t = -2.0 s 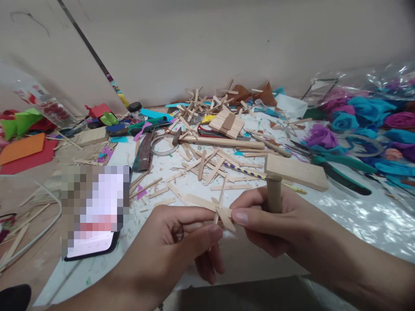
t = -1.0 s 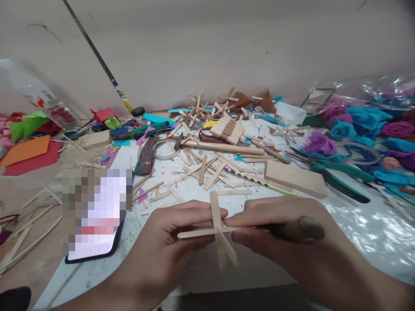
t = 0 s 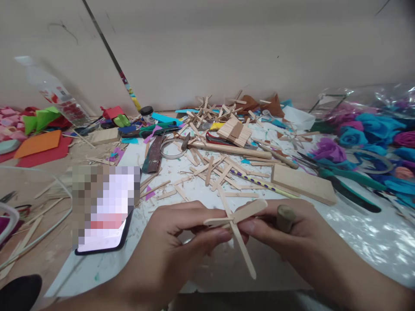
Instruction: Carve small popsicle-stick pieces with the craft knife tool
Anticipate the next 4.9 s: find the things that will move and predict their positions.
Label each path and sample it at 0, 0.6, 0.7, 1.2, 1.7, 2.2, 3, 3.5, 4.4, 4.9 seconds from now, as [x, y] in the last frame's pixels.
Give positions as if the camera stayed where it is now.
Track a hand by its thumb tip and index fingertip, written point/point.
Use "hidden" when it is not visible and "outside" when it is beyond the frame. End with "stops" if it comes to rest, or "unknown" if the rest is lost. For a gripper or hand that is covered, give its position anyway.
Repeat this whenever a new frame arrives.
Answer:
craft knife with olive handle: [283, 219] [284, 219] [284, 220] [285, 225] [283, 228] [282, 228] [286, 235] [296, 253] stops
cross-shaped popsicle-stick assembly: [231, 220] [231, 221] [231, 221] [230, 221] [230, 226] [230, 225] [229, 221] [230, 230] stops
left hand: [234, 227]/[236, 248] [234, 228]/[235, 252] [234, 229]/[235, 253] [235, 229]/[240, 252] [236, 228]/[246, 232] [233, 229]/[248, 228] [230, 227]/[253, 225] [231, 232]/[254, 224] [233, 233]/[256, 224] [234, 232]/[253, 220]
right hand: [229, 220]/[241, 244] [231, 225]/[239, 244] [230, 225]/[236, 243] [234, 222]/[228, 242] [233, 228]/[231, 239] [237, 226]/[232, 244] [234, 227]/[239, 250] [248, 230]/[240, 246] [246, 229]/[236, 245] [246, 230]/[235, 247]

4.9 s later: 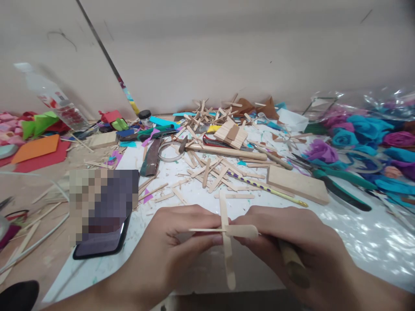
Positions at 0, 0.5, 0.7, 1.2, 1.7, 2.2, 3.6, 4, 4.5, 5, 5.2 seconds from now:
right hand: [240, 230]/[230, 247] [241, 231]/[233, 248] [241, 232]/[233, 250] [242, 232]/[233, 246] [241, 232]/[234, 250] [242, 229]/[244, 253] [239, 234]/[239, 253] [239, 232]/[241, 255] [240, 232]/[238, 252] stops

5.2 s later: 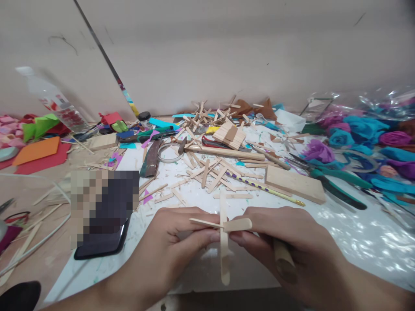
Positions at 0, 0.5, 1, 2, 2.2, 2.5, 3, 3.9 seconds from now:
craft knife with olive handle: [281, 251] [281, 251] [280, 250] [289, 183] [306, 218] [273, 218] [269, 222] [266, 233]
cross-shaped popsicle-stick assembly: [224, 226] [224, 226] [224, 226] [220, 174] stops
left hand: [224, 231]/[245, 224] [225, 232]/[244, 224] [224, 231]/[244, 222] [208, 227]/[215, 238] [204, 235]/[214, 244] [202, 234]/[212, 250] [201, 236]/[215, 251] [208, 238]/[214, 251]
right hand: [236, 232]/[233, 251] [236, 231]/[232, 248] [237, 232]/[231, 247] [256, 171]/[250, 170] [280, 174]/[254, 192] [230, 202]/[231, 210] [221, 208]/[239, 225] [224, 215]/[253, 243]

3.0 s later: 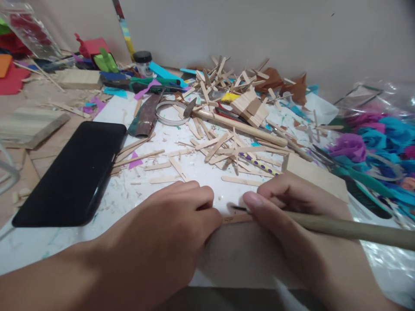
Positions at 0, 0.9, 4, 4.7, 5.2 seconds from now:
craft knife with olive handle: [321, 225] [306, 236] [299, 254] [305, 268] [310, 242]
left hand: [202, 221]/[217, 240] [212, 225]/[216, 240] [210, 239]/[207, 256] [206, 239]/[212, 257] [212, 233]/[213, 250]
right hand: [241, 192]/[258, 217] [240, 201]/[273, 241] [243, 210]/[259, 249] [243, 219]/[252, 244] [240, 200]/[267, 236]

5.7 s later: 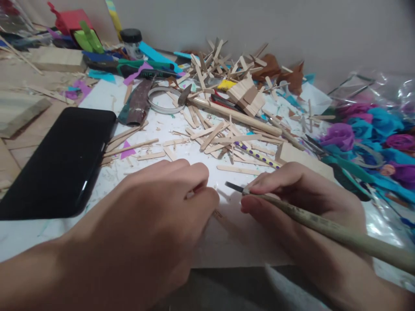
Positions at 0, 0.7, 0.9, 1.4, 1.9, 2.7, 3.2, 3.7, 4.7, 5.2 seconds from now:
craft knife with olive handle: [318, 224] [307, 227] [307, 226] [311, 218] [313, 214] [305, 220] [288, 213] [282, 212] [283, 209] [288, 209]
small notched popsicle stick: [213, 209] [220, 221] [218, 216] [220, 197] [219, 201] [210, 201] [211, 207] stops
left hand: [207, 207]/[205, 219] [214, 217]/[205, 224] [204, 206]/[203, 220] [204, 209]/[201, 234] [194, 208]/[219, 208] [213, 240]/[224, 184] [217, 239]/[225, 182] [217, 235]/[224, 182] [217, 230]/[225, 184] [217, 229]/[224, 184]
right hand: [241, 195]/[259, 203] [236, 196]/[268, 234] [233, 196]/[262, 232] [241, 186]/[257, 213] [246, 192]/[252, 199] [236, 207]/[243, 206] [236, 204]/[235, 203] [234, 204]/[232, 202] [234, 204]/[233, 202] [240, 204]/[242, 205]

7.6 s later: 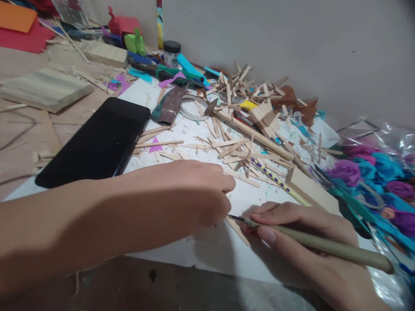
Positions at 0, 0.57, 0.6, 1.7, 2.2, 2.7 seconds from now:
craft knife with olive handle: [309, 240] [308, 241] [308, 241] [314, 261] [311, 259] [317, 239]
right hand: [253, 226]/[254, 223] [255, 227]/[256, 224] [255, 227]/[256, 224] [250, 228]/[256, 234] [253, 230]/[257, 239] [265, 213]/[268, 224]

